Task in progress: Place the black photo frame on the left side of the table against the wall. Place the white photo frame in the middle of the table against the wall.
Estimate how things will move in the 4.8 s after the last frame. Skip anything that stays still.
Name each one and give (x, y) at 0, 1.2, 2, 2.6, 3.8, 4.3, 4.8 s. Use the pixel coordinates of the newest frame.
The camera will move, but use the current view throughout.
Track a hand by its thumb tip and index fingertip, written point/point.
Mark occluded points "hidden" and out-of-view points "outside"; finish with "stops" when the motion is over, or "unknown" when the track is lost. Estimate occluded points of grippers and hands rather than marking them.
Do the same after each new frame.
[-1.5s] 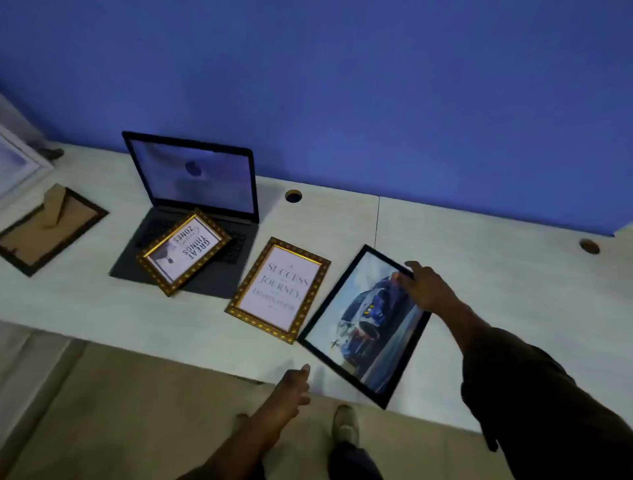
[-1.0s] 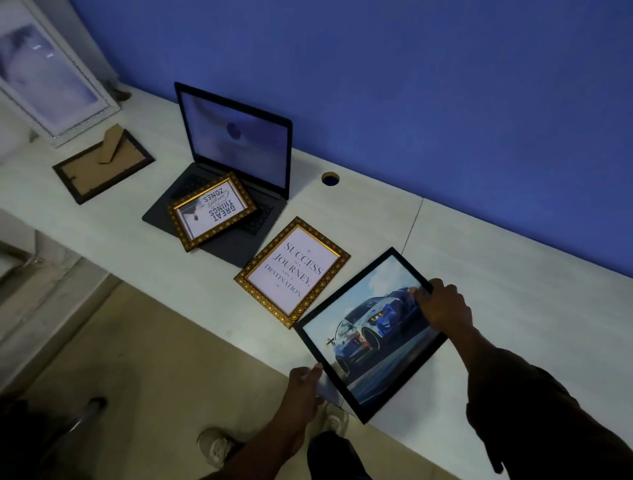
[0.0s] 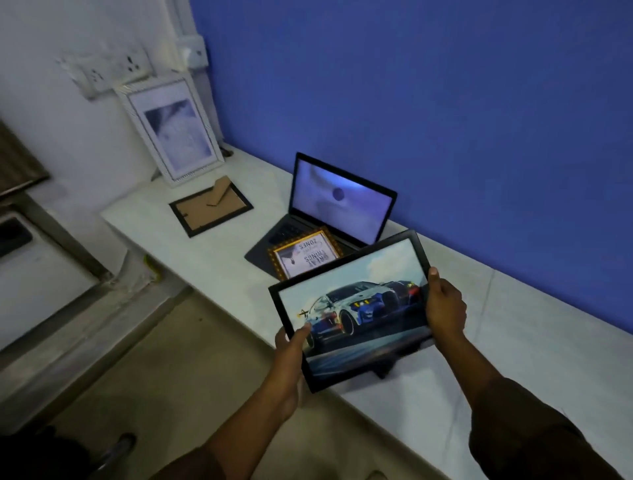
black photo frame with car picture: (357, 310) (219, 86) (264, 114) (283, 136) (255, 120) stops
left hand: (308, 326)/(301, 324) (158, 67)/(144, 59) (231, 105)/(230, 104) (257, 131)/(257, 129) (207, 153)/(204, 156) (164, 185)/(161, 189) (178, 192)/(175, 190)
right hand: (436, 270)/(423, 289) (269, 90)/(278, 109) (292, 118)/(305, 127) (299, 142)/(312, 155) (269, 132)/(286, 120) (206, 174)/(221, 168) (204, 207)/(212, 217)

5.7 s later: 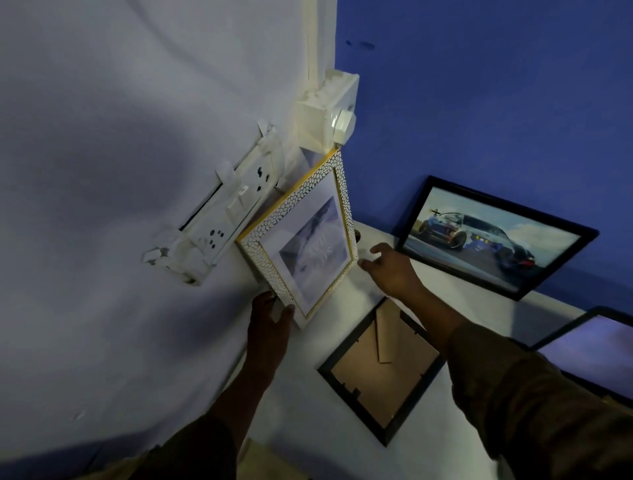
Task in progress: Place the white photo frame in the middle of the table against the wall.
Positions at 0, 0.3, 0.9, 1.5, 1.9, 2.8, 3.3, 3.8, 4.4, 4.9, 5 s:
white patterned photo frame: (307, 242) (306, 241) (339, 249) outside outside outside outside outside outside outside outside
left hand: (293, 308)/(278, 294) (283, 300)/(279, 291) (299, 307)/(302, 302) (606, 378)/(626, 365) outside outside outside outside outside outside outside
right hand: (358, 259)/(370, 253) (352, 225)/(355, 203) (398, 231)/(394, 215) outside outside unknown

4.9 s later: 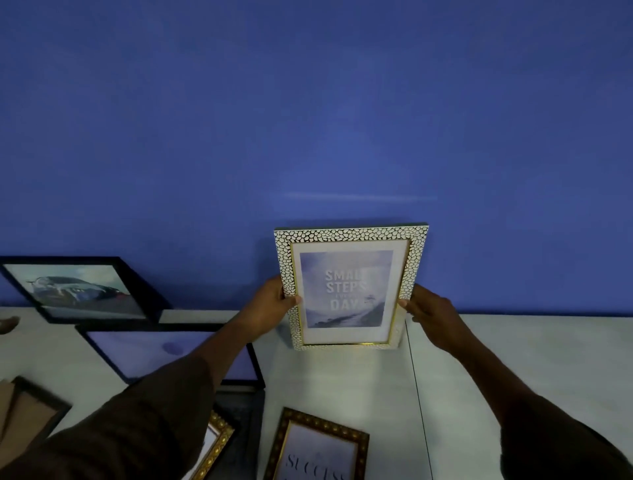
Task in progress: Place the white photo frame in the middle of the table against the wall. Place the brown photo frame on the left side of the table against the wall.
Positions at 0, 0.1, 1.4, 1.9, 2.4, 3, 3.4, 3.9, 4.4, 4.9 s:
brown-gold 'Success' photo frame: (316, 458) (316, 458) outside outside outside outside outside outside outside outside
left hand: (299, 296)/(303, 280) (300, 298)/(303, 281) (284, 455)/(272, 434) (276, 468)/(275, 479) outside outside outside outside outside outside
right hand: (403, 300)/(398, 292) (401, 300)/(396, 293) (365, 472)/(375, 469) outside outside outside outside outside outside outside

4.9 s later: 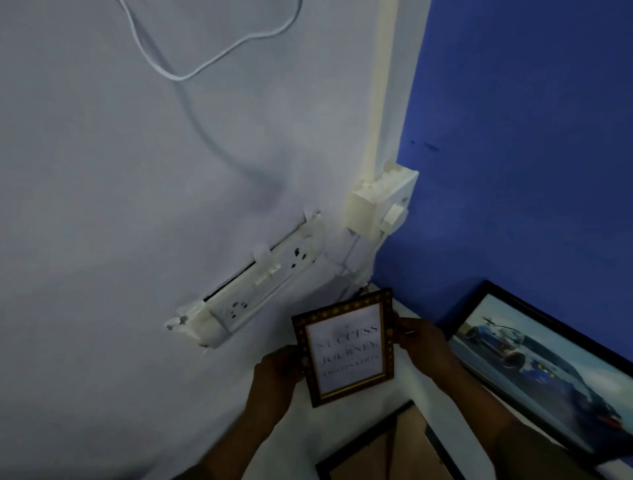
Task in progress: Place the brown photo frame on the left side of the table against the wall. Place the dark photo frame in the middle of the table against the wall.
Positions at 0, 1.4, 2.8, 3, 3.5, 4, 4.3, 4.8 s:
brown-gold 'Success' photo frame: (346, 347) (331, 348) stops
dark 'Stay Focused' photo frame: (394, 463) outside (388, 463) (378, 457) (401, 458) outside outside outside
left hand: (305, 362)/(311, 355) (350, 458)/(336, 427) (360, 478)/outside (341, 460)/outside outside outside outside outside
right hand: (392, 332)/(386, 326) outside outside outside outside outside outside unknown

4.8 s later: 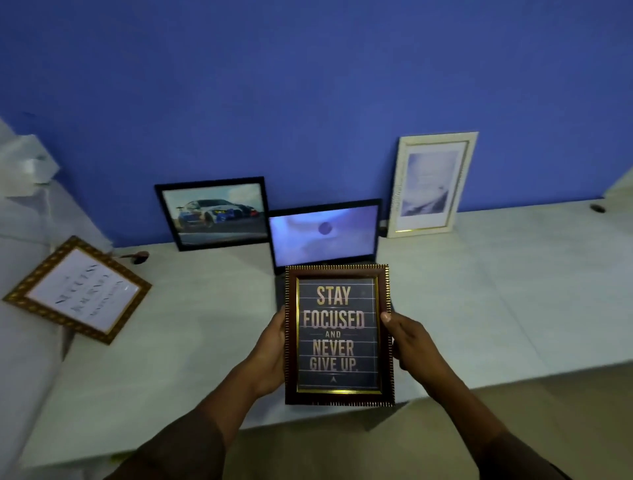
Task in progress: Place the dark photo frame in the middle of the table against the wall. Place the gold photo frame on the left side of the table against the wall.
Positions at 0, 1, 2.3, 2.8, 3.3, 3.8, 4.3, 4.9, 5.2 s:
dark 'Stay Focused' photo frame: (337, 334) (453, 285) (463, 235) (461, 243) stops
left hand: (293, 305)/(319, 321) (409, 249)/(430, 266) (427, 208)/(443, 219) (424, 222)/(439, 233) (429, 237)/(449, 243) (422, 240)/(410, 255) (357, 265)/(361, 279) (326, 313)/(322, 322) (342, 316)/(336, 324)
right hand: (386, 315)/(373, 330) (504, 267)/(486, 289) (495, 216)/(480, 230) (491, 228)/(477, 236) (505, 237)/(491, 246) (507, 255)/(497, 269) (442, 274)/(434, 286) (385, 263)/(384, 275) (374, 266)/(376, 274)

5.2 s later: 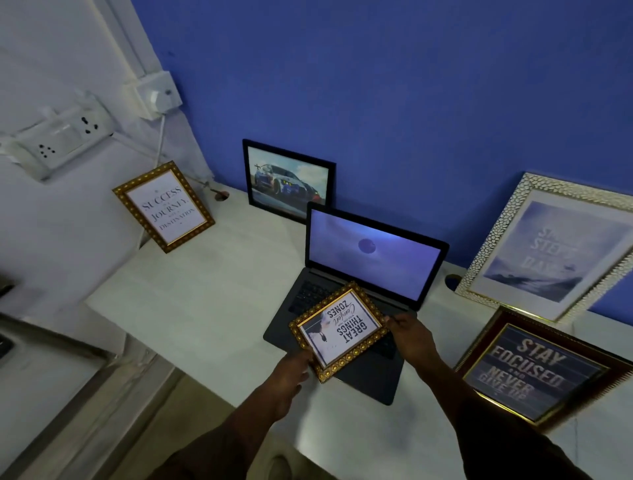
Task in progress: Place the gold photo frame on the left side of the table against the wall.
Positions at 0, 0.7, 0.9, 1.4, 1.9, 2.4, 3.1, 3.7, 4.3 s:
gold 'Great Things' photo frame: (339, 331) (340, 332) (332, 322) (292, 317) (206, 315) (208, 266) (212, 259) (223, 257) (238, 262)
left hand: (311, 348)/(309, 350) (314, 352)/(318, 357) (321, 352)/(319, 354) (233, 288)/(228, 268) (115, 295)/(131, 313) (110, 268)/(154, 265) (144, 245)/(178, 250) (163, 250)/(179, 246) (171, 244)/(186, 249)
right hand: (388, 317)/(388, 327) (379, 326)/(378, 332) (363, 309)/(360, 310) (262, 278)/(268, 285) (170, 264)/(171, 267) (218, 222)/(208, 236) (217, 203)/(204, 219) (232, 207)/(224, 221) (248, 224)/(246, 238)

